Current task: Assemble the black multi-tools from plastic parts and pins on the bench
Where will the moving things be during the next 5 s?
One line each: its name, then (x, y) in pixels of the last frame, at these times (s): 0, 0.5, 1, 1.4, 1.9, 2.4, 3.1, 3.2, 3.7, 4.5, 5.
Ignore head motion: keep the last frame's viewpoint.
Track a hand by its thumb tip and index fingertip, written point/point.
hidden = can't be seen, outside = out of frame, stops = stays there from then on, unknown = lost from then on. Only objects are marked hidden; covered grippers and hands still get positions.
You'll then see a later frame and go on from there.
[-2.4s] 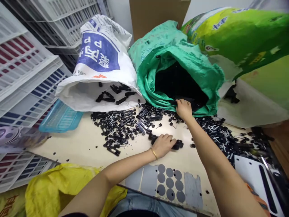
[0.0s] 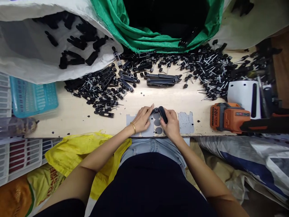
long black plastic handle: (163, 115) (162, 115) (161, 115) (161, 115) (162, 113) (162, 109) (162, 108) (162, 108) (163, 106) (166, 113) (164, 106)
short black ball-end link: (154, 111) (150, 112) (147, 125) (152, 130) (147, 113) (155, 107) (156, 106) (157, 105) (158, 106) (157, 106) (152, 105)
left hand: (149, 119)/(155, 105) (145, 122)/(152, 105) (145, 121)/(143, 99) (149, 128)/(148, 104) (148, 117)/(152, 109) (157, 108)/(157, 102) (157, 105)/(158, 101) (159, 106)/(161, 101) (158, 105)/(160, 99) (157, 105)/(160, 100) (152, 105)/(156, 99)
right hand: (162, 118)/(161, 107) (161, 118)/(161, 107) (151, 124)/(152, 122) (155, 129)/(155, 129) (158, 116)/(160, 106) (163, 112)/(160, 102) (163, 112)/(160, 101) (163, 112)/(160, 101) (163, 113)/(161, 101) (166, 108)/(166, 97) (240, 7)/outside

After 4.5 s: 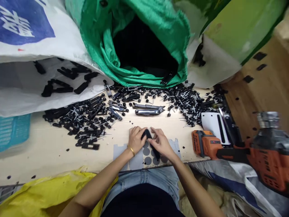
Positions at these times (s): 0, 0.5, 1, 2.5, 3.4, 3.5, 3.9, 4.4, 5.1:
long black plastic handle: (153, 145) (150, 138) (149, 130) (147, 165) (150, 169) (149, 167) (144, 144) (144, 143) (148, 142)
short black ball-end link: (144, 134) (140, 134) (141, 134) (150, 183) (151, 187) (147, 184) (133, 158) (134, 158) hidden
black forked arm: hidden hidden hidden (169, 140) (169, 145) (169, 145) (163, 141) (165, 137) (169, 143)
left hand: (145, 133)/(147, 128) (140, 133)/(143, 127) (139, 133)/(143, 127) (153, 158)/(152, 154) (149, 166)/(149, 157) (148, 162)/(148, 154) (142, 145)/(146, 136) (142, 142)/(146, 137) (145, 141)/(152, 133)
right hand: (152, 136)/(152, 125) (197, 63)/(202, 58) unknown

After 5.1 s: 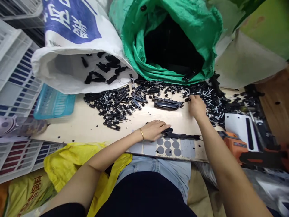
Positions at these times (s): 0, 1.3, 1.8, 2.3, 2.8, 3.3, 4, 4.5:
long black plastic handle: (164, 131) (158, 128) (161, 130) (159, 129) (160, 128) (160, 129) (166, 129) (165, 145)
short black ball-end link: hidden (148, 133) (151, 135) (150, 136) (149, 127) (150, 126) (154, 139) (168, 167)
black forked arm: (184, 136) (183, 137) (185, 140) (183, 142) (181, 141) (180, 141) (184, 135) (186, 123)
left hand: (160, 132)/(168, 125) (146, 121)/(145, 119) (149, 125)/(149, 124) (149, 129)/(150, 119) (153, 134)/(147, 122) (151, 132)/(146, 121) (161, 131)/(162, 128) (169, 151)/(166, 142)
right hand: (190, 101)/(189, 98) (171, 129)/(172, 127) (171, 140)/(172, 129) (173, 142)/(171, 129) (156, 130)/(148, 119) (157, 129)/(148, 119) (179, 144)/(177, 143) (179, 125)/(174, 132)

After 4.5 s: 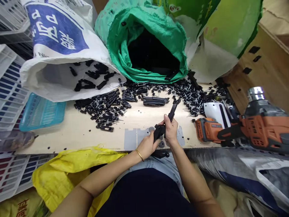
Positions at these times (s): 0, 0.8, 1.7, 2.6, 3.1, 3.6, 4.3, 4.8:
long black plastic handle: (156, 135) (153, 143) (163, 123) (150, 149) (145, 147) (152, 117) (151, 104) (151, 106)
short black ball-end link: (161, 154) (157, 161) (156, 140) hidden hidden hidden hidden hidden
black forked arm: (172, 113) (172, 116) (184, 112) (160, 155) (153, 149) (159, 112) (146, 102) (154, 103)
long black plastic handle: (172, 75) (172, 75) (172, 75) (172, 75) (172, 75) (172, 75) (176, 74) (176, 126)
left hand: (161, 140)/(158, 133) (153, 124)/(165, 136) (162, 147)/(159, 120) (145, 153)/(158, 142) (145, 157)/(146, 146) (160, 128)/(157, 112) (164, 112)/(164, 98) (155, 114)/(158, 100)
right hand: (165, 115)/(163, 122) (162, 117)/(159, 124) (175, 110)/(170, 116) (165, 158)/(169, 156) (148, 160)/(158, 163) unknown

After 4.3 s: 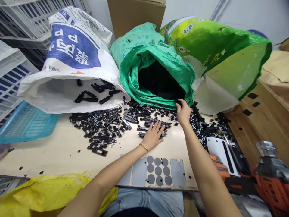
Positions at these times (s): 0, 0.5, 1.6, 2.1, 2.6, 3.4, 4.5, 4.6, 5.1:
black forked arm: (147, 128) (154, 130) (149, 129) stops
long black plastic handle: (179, 103) (176, 160) (166, 162) (167, 170) (167, 170) (170, 161) (160, 161) stops
short black ball-end link: hidden hidden hidden hidden hidden (139, 144) (153, 154) stops
left hand: (164, 140)/(165, 126) (154, 143)/(159, 129) (134, 134)/(137, 123) outside/(165, 160) (135, 151)/(136, 134) (140, 145)/(141, 140) (154, 157)/(155, 154) stops
right hand: (176, 103)/(178, 101) (184, 172)/(183, 164) (169, 157)/(175, 144) unknown

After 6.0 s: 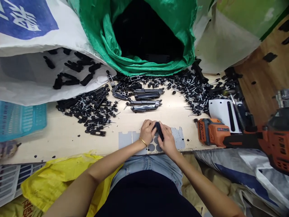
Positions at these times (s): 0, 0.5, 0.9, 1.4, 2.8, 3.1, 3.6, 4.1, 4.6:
long black plastic handle: (159, 131) (159, 130) (148, 135) (146, 133) (150, 151) (149, 153) (150, 155) (148, 142) (146, 127)
short black ball-end link: (154, 126) (154, 126) (138, 126) (137, 124) (154, 178) (155, 179) (150, 170) (145, 163) (133, 142)
black forked arm: (199, 71) (199, 71) (199, 76) (186, 103) (180, 127) (171, 123) (167, 128) (172, 126) (169, 125)
left hand: (156, 124)/(157, 121) (156, 125)/(159, 121) (139, 125)/(142, 120) (138, 124)/(140, 118) (155, 154)/(155, 151) (154, 155)/(154, 149) (150, 158)/(151, 153) (148, 143)/(149, 139) (145, 129)/(147, 122)
right hand: (160, 135)/(159, 120) (160, 136)/(159, 120) (193, 87)/(198, 81) (194, 106)/(191, 101) (170, 132)/(162, 137) (161, 134)/(157, 141) (158, 134)/(155, 144) (162, 127)/(157, 133) (149, 131)/(149, 123)

